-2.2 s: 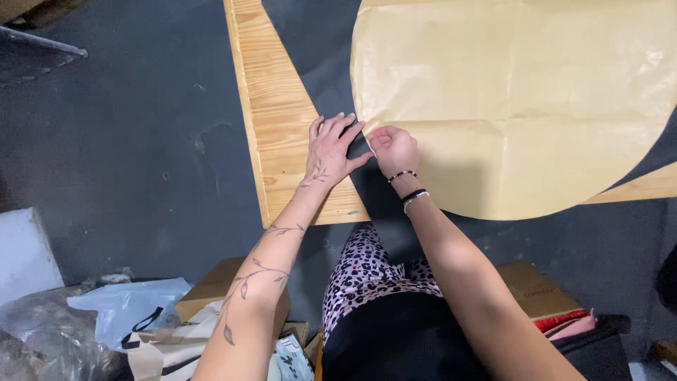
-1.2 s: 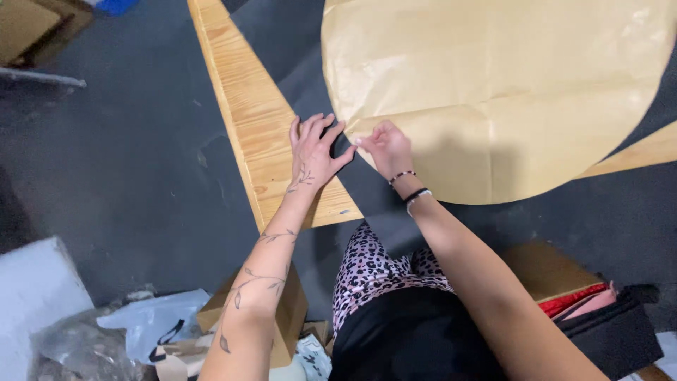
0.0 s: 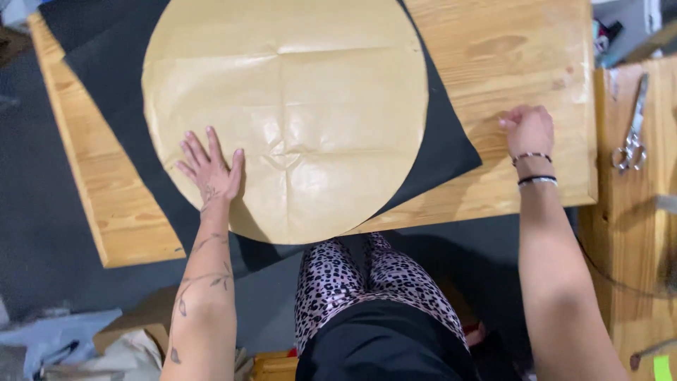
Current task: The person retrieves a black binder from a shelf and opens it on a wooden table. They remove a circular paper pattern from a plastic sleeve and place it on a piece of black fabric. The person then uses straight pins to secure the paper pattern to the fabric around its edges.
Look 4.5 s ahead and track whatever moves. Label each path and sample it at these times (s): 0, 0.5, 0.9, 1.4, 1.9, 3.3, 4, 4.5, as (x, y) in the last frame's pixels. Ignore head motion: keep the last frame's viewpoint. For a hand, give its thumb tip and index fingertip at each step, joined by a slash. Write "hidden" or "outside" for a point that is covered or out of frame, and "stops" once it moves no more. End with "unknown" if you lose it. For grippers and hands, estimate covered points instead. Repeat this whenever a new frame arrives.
left hand: (241, 149)/(210, 127) (328, 131)/(301, 101) (348, 177)/(322, 147) (232, 156)/(194, 152) (245, 136)/(178, 153) (311, 185)/(282, 117) (309, 188)/(283, 117) (335, 212)/(333, 201)
right hand: (502, 121)/(509, 118) (449, 106)/(450, 93) (378, 123)/(381, 122) (427, 51)/(421, 58) (433, 52)/(426, 59) (431, 51)/(425, 47) (337, 190)/(339, 192) (354, 215)/(355, 216)

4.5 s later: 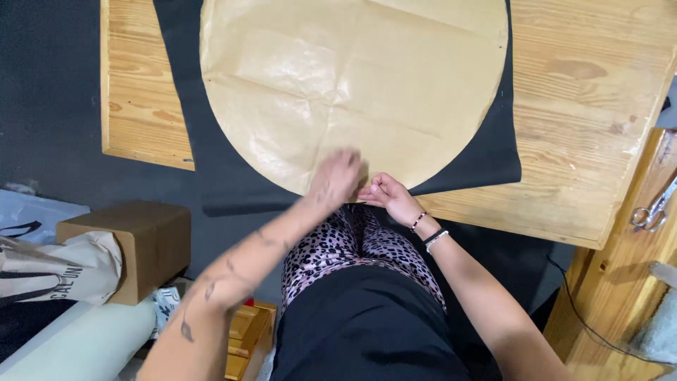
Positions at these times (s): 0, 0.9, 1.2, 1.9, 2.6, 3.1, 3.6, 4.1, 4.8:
straight pin: hidden hidden hidden hidden hidden (492, 114) (492, 114) (492, 114) (428, 165)
left hand: (357, 176)/(360, 165) (356, 203)/(358, 200) (357, 209)/(359, 202) (348, 213)/(351, 204) (353, 216)/(353, 204) (324, 206)/(334, 190) (371, 182)/(360, 175) (376, 128)/(384, 115) (394, 174)/(423, 148)
right hand: (372, 185)/(372, 187) (379, 196)/(380, 195) (378, 198)/(381, 196) (368, 200)/(369, 199) (374, 204)/(387, 187) (554, 182)/(564, 181) (478, 140)/(487, 136) (465, 125)/(474, 121) (421, 169)/(424, 167)

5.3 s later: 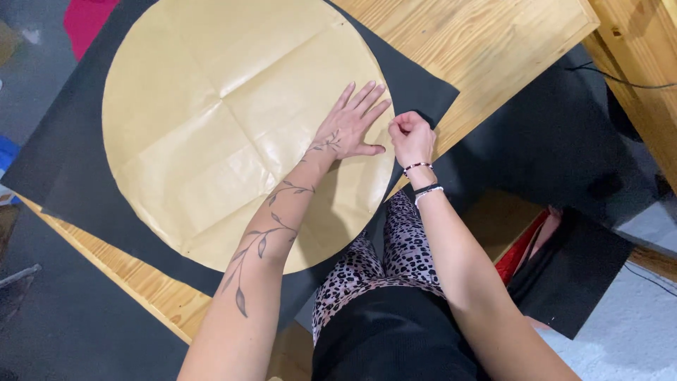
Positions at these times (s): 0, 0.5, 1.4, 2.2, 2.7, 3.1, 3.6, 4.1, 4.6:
straight pin: (392, 123) (385, 91) (383, 90) (376, 80) (379, 79) stops
left hand: (386, 154)/(389, 102) (384, 131)/(383, 90) (373, 112)/(378, 69) (371, 111)/(374, 82) (382, 115)/(379, 82) (380, 107)/(378, 72) (356, 78)/(351, 57) (392, 166)/(386, 152) (416, 180)/(393, 165)
right hand: (392, 125)/(393, 120) (387, 98)/(388, 92) (385, 97)/(385, 94) (380, 86)/(395, 84) outside outside (345, 2)/outside (399, 133)/(393, 132) (397, 140)/(397, 136)

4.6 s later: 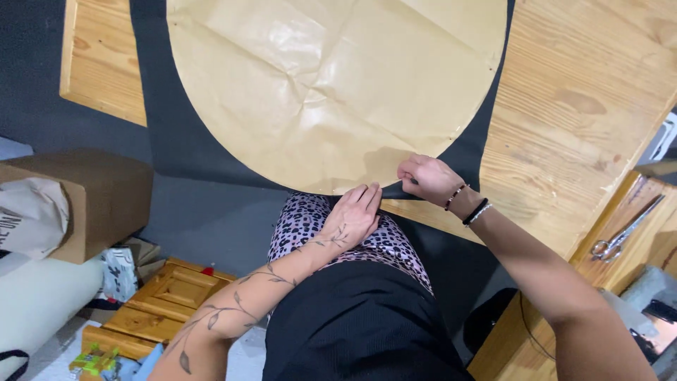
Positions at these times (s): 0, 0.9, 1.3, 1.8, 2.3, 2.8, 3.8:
translucent plastic pin container: (632, 316) (632, 316) (632, 316) (632, 316) (632, 316) (632, 316) (437, 178)
translucent plastic container lid: (611, 301) (611, 301) (611, 301) (611, 301) (611, 301) (637, 322) (496, 224)
left hand: (379, 218)/(381, 191) (370, 221)/(382, 197) (371, 220)/(385, 198) (367, 229)/(375, 211) (376, 211)/(381, 198) (402, 229)/(417, 190) (411, 178)/(431, 164)
right hand: (401, 180)/(404, 178) (400, 184)/(404, 180) (397, 185)/(402, 181) (395, 183)/(398, 178) (396, 185)/(401, 174) (607, 296)/(628, 307) (488, 234)/(510, 221)

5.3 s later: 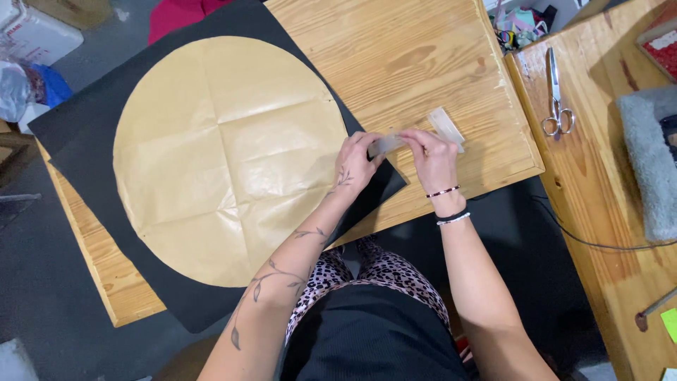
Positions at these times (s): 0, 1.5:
translucent plastic pin container: (385, 145) (391, 102)
left hand: (383, 157)/(382, 138) (306, 205)/(300, 190)
right hand: (404, 135)/(398, 134) (430, 130)/(428, 126)

